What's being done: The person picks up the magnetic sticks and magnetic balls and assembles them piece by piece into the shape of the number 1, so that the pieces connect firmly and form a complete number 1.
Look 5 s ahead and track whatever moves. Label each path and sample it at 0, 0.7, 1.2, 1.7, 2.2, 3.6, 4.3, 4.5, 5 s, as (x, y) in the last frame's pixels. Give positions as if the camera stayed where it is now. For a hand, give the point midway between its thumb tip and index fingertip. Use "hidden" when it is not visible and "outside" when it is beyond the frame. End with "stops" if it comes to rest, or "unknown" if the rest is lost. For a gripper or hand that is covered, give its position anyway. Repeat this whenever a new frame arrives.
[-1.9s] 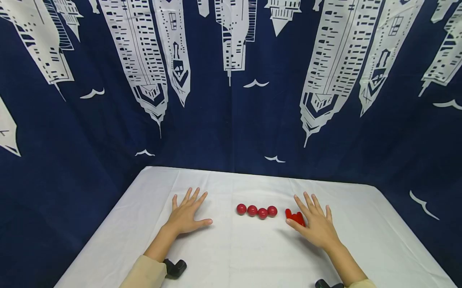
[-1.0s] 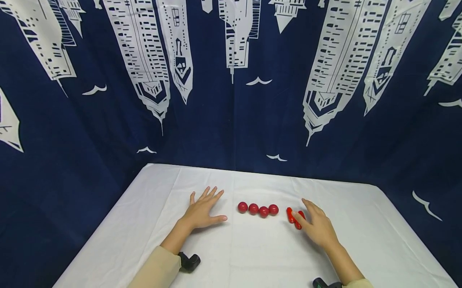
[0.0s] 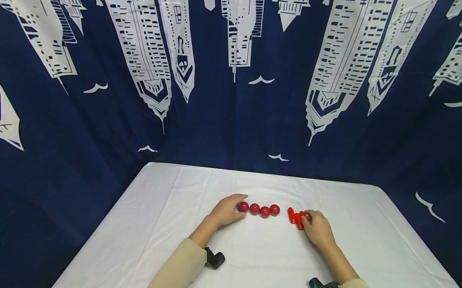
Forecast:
bright red magnetic stick: hidden (306, 215) (306, 215) (303, 211) (294, 210) (267, 218) (253, 220) (252, 220) (250, 219)
right hand: (310, 216) (311, 216) (311, 215) (306, 211) (297, 210) (270, 215) (257, 217) (256, 217) (254, 215)

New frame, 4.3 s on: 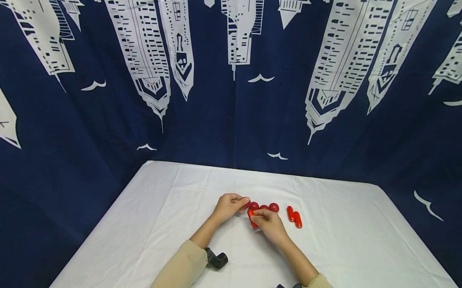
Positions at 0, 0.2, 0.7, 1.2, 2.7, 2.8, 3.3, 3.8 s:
dark red magnetic ball: (245, 205) (245, 205) (246, 204) (242, 204) (236, 201) stops
bright red magnetic stick: (253, 218) (251, 218) (249, 217) (245, 218) (241, 213) stops
left hand: (253, 201) (252, 201) (252, 201) (244, 205) (247, 211) stops
right hand: (257, 216) (255, 215) (254, 214) (250, 215) (250, 217) (250, 217) (255, 213) (263, 201)

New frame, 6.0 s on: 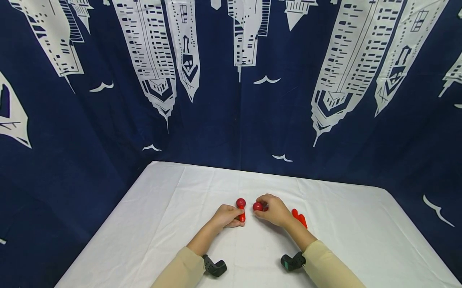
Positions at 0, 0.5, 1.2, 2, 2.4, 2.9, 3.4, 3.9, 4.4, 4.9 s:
dark red magnetic ball: (258, 207) (257, 205) (253, 207) (250, 214) (248, 219) (245, 224) stops
right hand: (260, 208) (259, 206) (256, 206) (253, 215) (250, 220) (248, 225) (246, 226) (247, 226) stops

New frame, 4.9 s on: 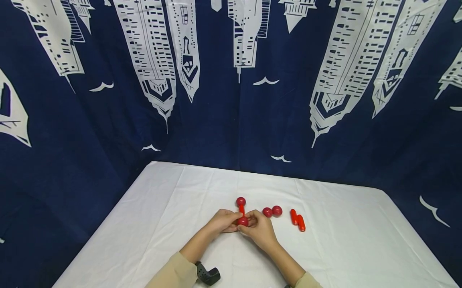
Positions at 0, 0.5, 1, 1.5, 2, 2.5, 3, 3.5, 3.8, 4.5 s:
right hand: (246, 223) (246, 223) (247, 222) (251, 220) (260, 220) (272, 220) (288, 219) (301, 217) (307, 215) (307, 220)

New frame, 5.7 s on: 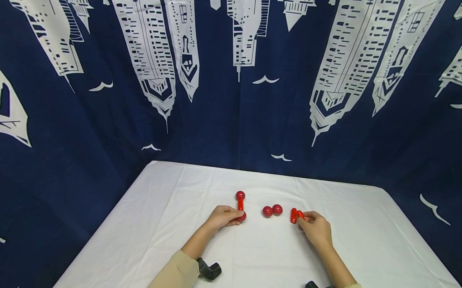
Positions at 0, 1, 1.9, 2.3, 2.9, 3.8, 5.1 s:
bright red magnetic stick: (302, 217) (285, 217) (269, 220) (261, 222) (254, 227) (243, 231) (241, 229)
right hand: (306, 218) (290, 215) (275, 218) (267, 220) (258, 225) (248, 230) (243, 233)

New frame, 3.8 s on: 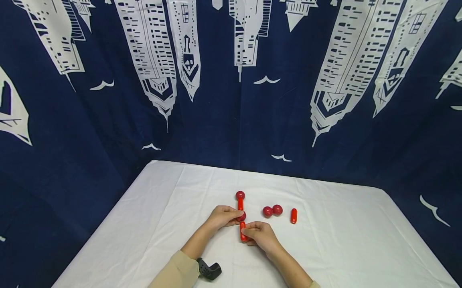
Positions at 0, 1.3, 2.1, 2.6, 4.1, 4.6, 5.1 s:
left hand: (247, 214) (247, 214) (246, 218) (248, 228) stops
right hand: (248, 231) (243, 233) (243, 233) (244, 232) (248, 233) (257, 232) (265, 228)

